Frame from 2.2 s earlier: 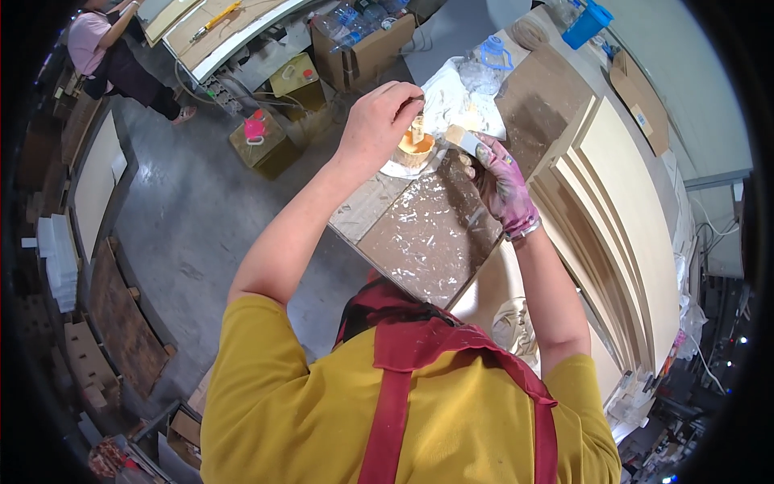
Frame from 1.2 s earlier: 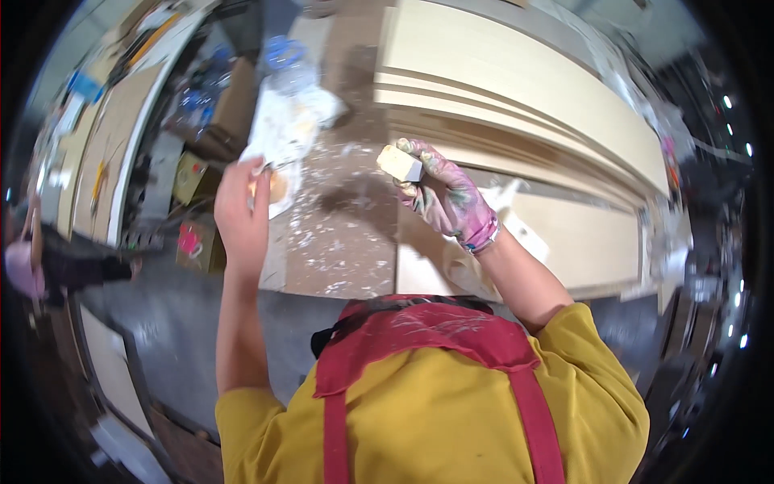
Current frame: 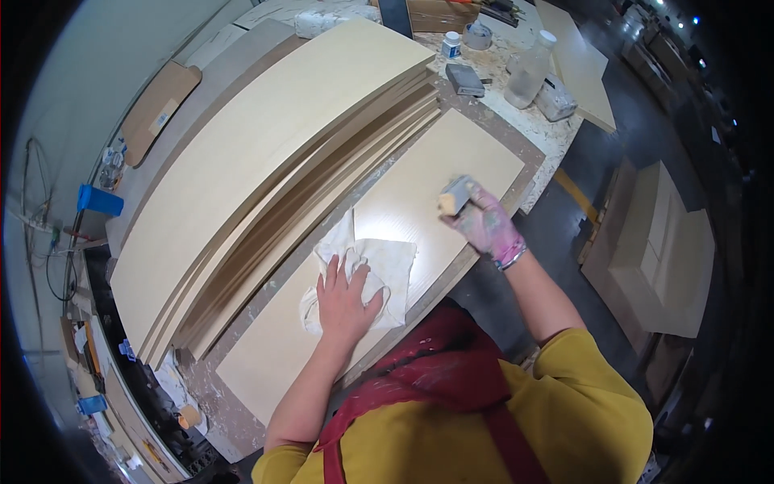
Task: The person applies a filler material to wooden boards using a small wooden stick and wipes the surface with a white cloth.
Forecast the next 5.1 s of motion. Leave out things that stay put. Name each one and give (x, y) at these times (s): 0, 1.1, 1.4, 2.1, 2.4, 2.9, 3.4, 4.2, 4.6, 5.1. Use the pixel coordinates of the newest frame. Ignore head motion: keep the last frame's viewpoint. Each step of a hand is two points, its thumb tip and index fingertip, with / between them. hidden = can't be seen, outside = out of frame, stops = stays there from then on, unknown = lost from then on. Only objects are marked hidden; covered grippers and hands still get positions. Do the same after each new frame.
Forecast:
grey sponge block with filler-coated tip: (456, 196) (464, 100) (468, 105) (527, 150) (543, 164) (523, 189) (491, 228) (437, 296) (474, 253) (360, 374)
white wiping cloth: (365, 273) (356, 322) (355, 320) (348, 318) (345, 244) (350, 250) (354, 239) (276, 305) (283, 299) (308, 271)
left hand: (378, 293)/(365, 268) (371, 333)/(362, 310) (371, 333)/(362, 310) (361, 327)/(357, 304) (355, 258)/(357, 234) (387, 263)/(379, 234) (387, 256)/(382, 230) (291, 327)/(287, 309) (295, 323)/(291, 304) (303, 313)/(299, 298)
right hand: (474, 181)/(458, 174) (460, 95)/(467, 88) (463, 100)/(470, 89) (524, 152)/(529, 140) (546, 162)/(550, 145) (524, 188)/(529, 172) (487, 231)/(494, 211) (443, 283)/(445, 266) (466, 253)/(475, 238) (361, 374)/(367, 356)

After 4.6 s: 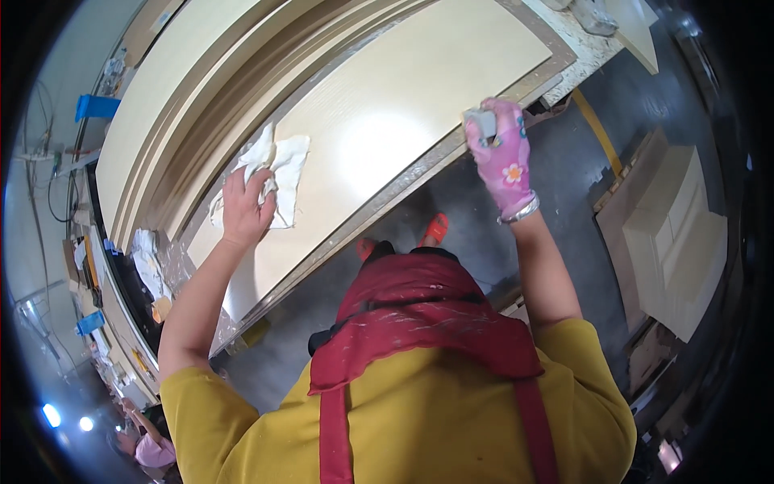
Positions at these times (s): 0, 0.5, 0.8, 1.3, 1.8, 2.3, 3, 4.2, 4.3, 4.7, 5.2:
grey sponge block with filler-coated tip: (480, 123) (329, 254) (347, 234) (240, 343) (206, 189) (230, 333) (230, 331) (182, 219) (178, 222) (226, 154) (307, 69)
white wiping cloth: (269, 178) (273, 173) (238, 206) (239, 207) (284, 230) (328, 244) (319, 240) (265, 261) (266, 261) (266, 246) (274, 243)
left hand: (270, 194)/(266, 172) (277, 182)/(274, 164) (241, 210)/(239, 194) (254, 222)/(245, 195) (301, 232)/(285, 207) (305, 219)/(297, 203) (304, 226)/(300, 210) (291, 243)/(280, 223) (291, 245)/(282, 225) (295, 246)/(276, 221) (282, 254)/(266, 229)
right hand: (471, 122)/(483, 105) (330, 254)/(338, 231) (341, 233)/(356, 215) (242, 346)/(234, 333) (198, 208)/(202, 159) (233, 323)/(225, 336) (232, 324)/(226, 336) (184, 231)/(180, 215) (182, 233)/(181, 220) (226, 161)/(224, 149) (309, 71)/(313, 63)

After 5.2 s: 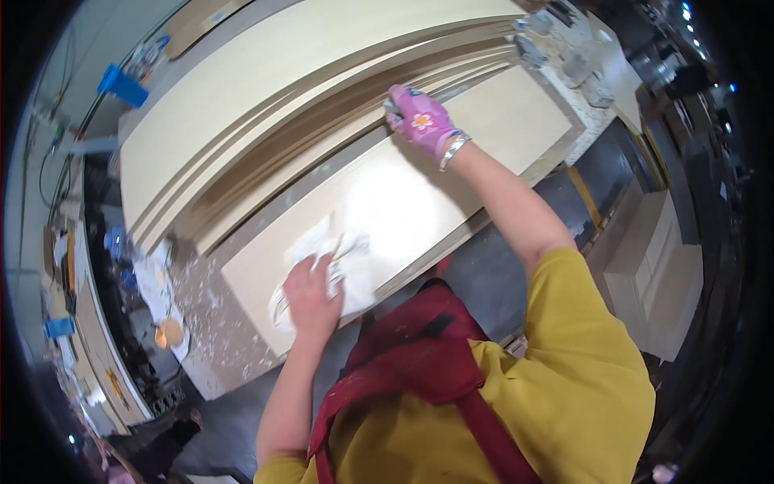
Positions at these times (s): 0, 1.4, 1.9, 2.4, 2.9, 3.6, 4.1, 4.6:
grey sponge block with filler-coated tip: (392, 110) (546, 101) (508, 71) (544, 120) (546, 121) (545, 108) (544, 101) (546, 96)
white wiping cloth: (331, 272) (401, 157) (403, 163) (461, 114) (477, 112) (238, 274) (216, 296) (252, 324)
left hand: (337, 285)/(327, 257) (403, 166)/(393, 148) (404, 172)/(395, 151) (463, 117)/(458, 100) (489, 118)/(477, 102) (241, 267)/(229, 260) (210, 285)/(204, 289) (254, 334)/(243, 332)
right hand: (395, 113)/(397, 106) (558, 97)/(552, 94) (509, 71)/(509, 60) (557, 110)/(545, 107) (556, 117)/(545, 111) (560, 102)/(549, 98) (558, 99)/(549, 98) (556, 97)/(548, 98)

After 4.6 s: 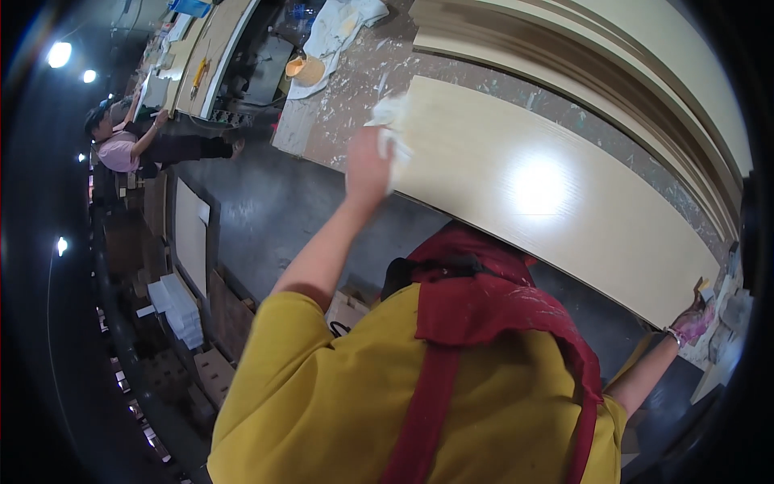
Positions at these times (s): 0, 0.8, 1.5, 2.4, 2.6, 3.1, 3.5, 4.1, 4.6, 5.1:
grey sponge block with filler-coated tip: (705, 290) (698, 285) (697, 292) (689, 361) (683, 366) (679, 370) (695, 337) (699, 310) (681, 320) (678, 349)
white wiping cloth: (391, 133) (483, 178) (461, 153) (630, 264) (680, 323) (710, 260) (685, 234) (402, 70) (388, 172) (355, 205)
long pale wooden board: (550, 191) (550, 191) (550, 191) (550, 191) (550, 191) (550, 191) (550, 191) (550, 191) (552, 197) (550, 231)
left hand: (383, 141)/(376, 130) (502, 206)/(508, 184) (471, 171)/(469, 153) (620, 283)/(637, 267) (661, 333)/(676, 337) (710, 267)/(715, 250) (688, 248)/(691, 229) (394, 62)/(382, 54) (381, 168)/(365, 155) (352, 181)/(348, 175)
right hand: (707, 302)/(704, 293) (706, 302)/(709, 288) (704, 303)/(704, 287) (694, 371)/(699, 357) (687, 379)/(691, 365) (685, 383)/(688, 362) (698, 350)/(702, 333) (705, 326)/(705, 310) (693, 333)/(695, 316) (688, 359)/(689, 339)

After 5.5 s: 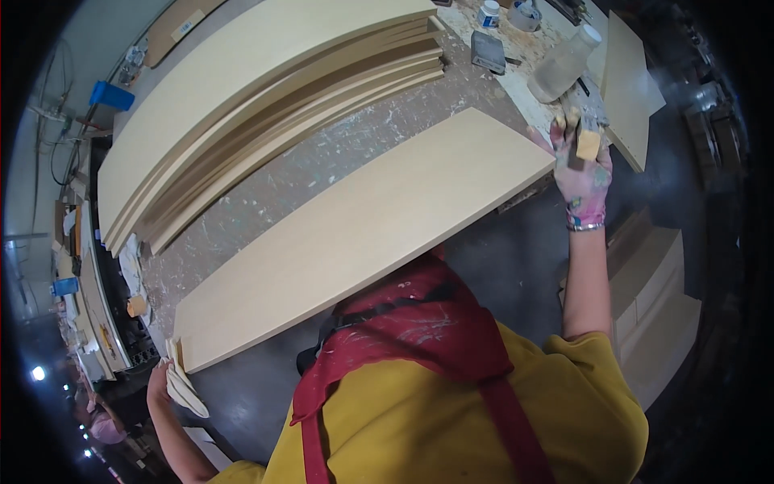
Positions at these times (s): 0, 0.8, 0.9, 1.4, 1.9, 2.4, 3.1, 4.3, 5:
grey sponge block with filler-coated tip: (589, 142) (548, 45) (544, 50) (523, 68) (536, 150) (526, 118) (464, 86) (500, 151) (513, 185)
white wiping cloth: (183, 384) (152, 306) (150, 308) (169, 298) (228, 238) (404, 173) (342, 177) stops
long pale wooden board: (363, 230) (316, 182) (319, 188) (330, 228) (329, 214) stops
left hand: (168, 360)/(174, 359) (127, 304)/(132, 296) (126, 304)/(132, 297) (146, 288)/(141, 289) (223, 223)/(213, 225) (397, 173)/(398, 136) (359, 210)/(337, 173) (359, 208)/(339, 171) (355, 203)/(336, 169)
right hand: (603, 136)/(579, 113) (559, 42)/(532, 17) (557, 46)/(529, 20) (533, 71)/(512, 57) (551, 148)/(530, 129) (546, 105)/(539, 94) (460, 77)/(468, 66) (493, 149)/(507, 137) (518, 185)/(526, 169)

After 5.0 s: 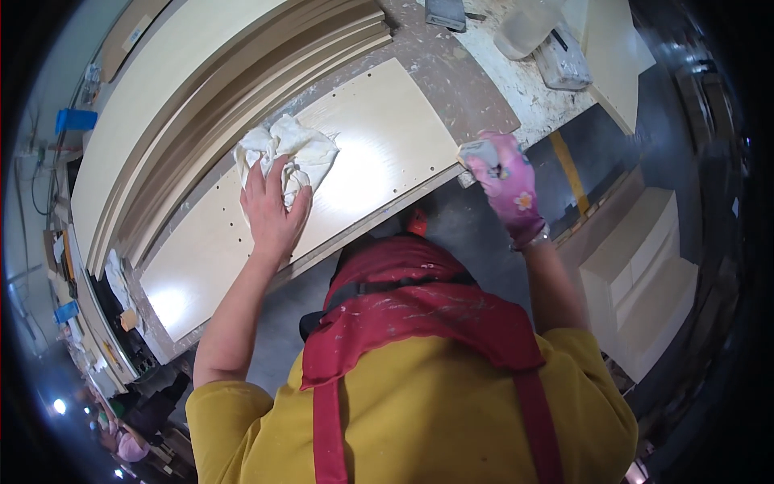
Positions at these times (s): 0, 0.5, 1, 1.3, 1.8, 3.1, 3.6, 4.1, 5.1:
grey sponge block with filler-coated tip: (478, 155) (498, 160) (482, 165) (413, 203) (359, 243) (356, 231) (215, 326) (212, 327) (177, 354)
white wiping cloth: (288, 160) (287, 157) (290, 160) (289, 157) (209, 195) (212, 195) (207, 199) (163, 275) (171, 269)
left hand: (307, 191)/(282, 159) (308, 191)/(284, 158) (307, 187)/(285, 156) (304, 187)/(288, 156) (211, 225)/(204, 198) (216, 218)/(207, 192) (211, 213)/(206, 191) (165, 286)/(155, 260) (174, 279)/(163, 246)
right hand: (484, 155)/(492, 136) (490, 157)/(507, 145) (474, 170)/(490, 155) (414, 198)/(433, 180) (357, 235)/(368, 213) (343, 236)/(363, 218) (215, 326)/(219, 309) (212, 327)/(213, 312) (177, 357)/(178, 344)

